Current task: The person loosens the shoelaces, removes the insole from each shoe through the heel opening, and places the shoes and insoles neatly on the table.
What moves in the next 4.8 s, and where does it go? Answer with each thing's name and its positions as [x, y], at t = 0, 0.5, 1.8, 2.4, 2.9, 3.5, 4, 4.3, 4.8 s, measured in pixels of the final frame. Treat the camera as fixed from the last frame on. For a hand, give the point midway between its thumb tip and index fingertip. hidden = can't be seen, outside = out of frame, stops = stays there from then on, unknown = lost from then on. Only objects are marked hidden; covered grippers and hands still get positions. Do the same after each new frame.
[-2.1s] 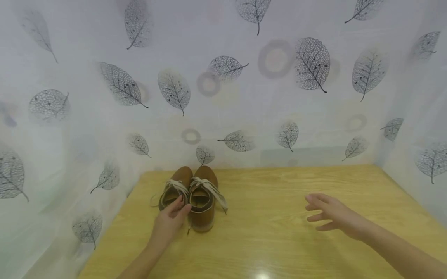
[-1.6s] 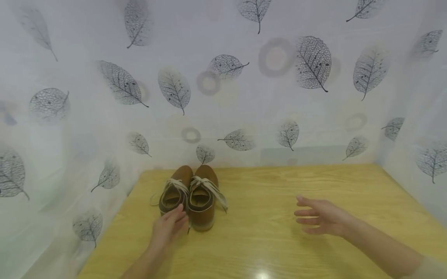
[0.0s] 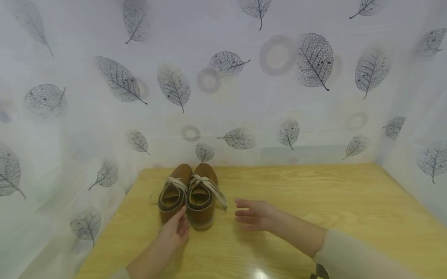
brown leather shoe: [203, 195] [203, 195] [204, 194] [206, 197] [208, 197] [212, 199] [215, 198] [216, 198] [220, 204]
beige shoelace: [203, 182] [203, 182] [203, 182] [205, 184] [206, 184] [207, 186] [208, 185] [209, 185] [217, 190]
left hand: [184, 209] [184, 207] [191, 202] [197, 205] [201, 206] [211, 210] [210, 206] [211, 203] [221, 199]
right hand: [236, 204] [220, 203] [208, 202] [211, 205] [216, 207] [222, 207] [231, 206] [233, 206] [239, 212]

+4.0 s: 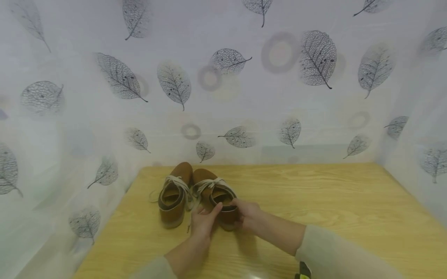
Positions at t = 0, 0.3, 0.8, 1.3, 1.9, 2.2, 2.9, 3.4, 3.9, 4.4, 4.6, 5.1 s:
brown leather shoe: [216, 198] [216, 197] [221, 203] [227, 212] [232, 219] [234, 219] [243, 222] [253, 224] [261, 228] stops
beige shoelace: [209, 184] [209, 184] [218, 189] [230, 195] [230, 205] [230, 207] [240, 213] [250, 216] [259, 219] [256, 219] [257, 219] [251, 223]
left hand: [211, 205] [211, 202] [222, 198] [230, 206] [230, 212] [232, 214] [241, 216] [246, 220] [252, 223] [244, 218] [240, 219] [228, 239]
right hand: [232, 205] [234, 206] [240, 211] [249, 214] [261, 215] [265, 219] [276, 219] [289, 223] [299, 226] stops

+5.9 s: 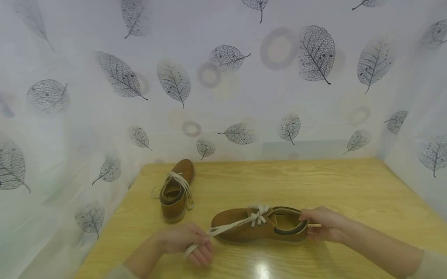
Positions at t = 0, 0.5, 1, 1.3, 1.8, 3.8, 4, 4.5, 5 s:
beige shoelace: [244, 221] [242, 218] [240, 217] [238, 218] [236, 218] [229, 220] stops
left hand: [210, 248] [196, 227] [179, 230] [170, 234] [148, 245] [117, 217] [122, 211] [154, 200] [190, 200]

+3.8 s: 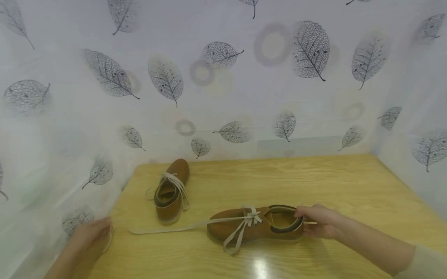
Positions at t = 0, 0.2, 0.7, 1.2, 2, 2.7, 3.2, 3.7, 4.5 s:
beige shoelace: [225, 221] [225, 221] [227, 220] [227, 220] [227, 220] [234, 221] [237, 220] [243, 219] [234, 217]
left hand: [110, 220] [115, 214] [147, 202] [185, 201] [230, 204] [247, 203] [255, 191] [250, 188] [213, 180]

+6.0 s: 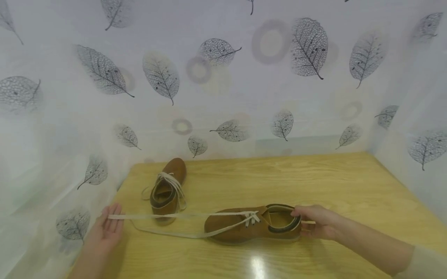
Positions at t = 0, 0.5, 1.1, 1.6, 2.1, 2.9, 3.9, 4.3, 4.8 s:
beige shoelace: [197, 217] [196, 231] [197, 230] [197, 230] [197, 230] [197, 230] [198, 222] stops
left hand: [106, 205] [127, 225] [154, 234] [190, 230] [216, 232] [248, 221] [258, 220] [258, 216] [258, 223]

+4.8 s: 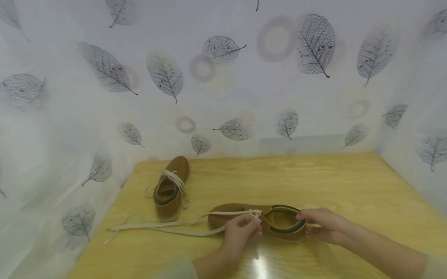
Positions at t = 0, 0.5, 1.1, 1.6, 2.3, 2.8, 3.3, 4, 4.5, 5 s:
beige shoelace: [202, 221] [202, 225] [203, 222] [206, 217] [217, 191] [202, 198] [195, 209] hidden hidden [183, 237]
left hand: [261, 223] [261, 214] [261, 211] [244, 194] [212, 179] [185, 183] [148, 197] unknown

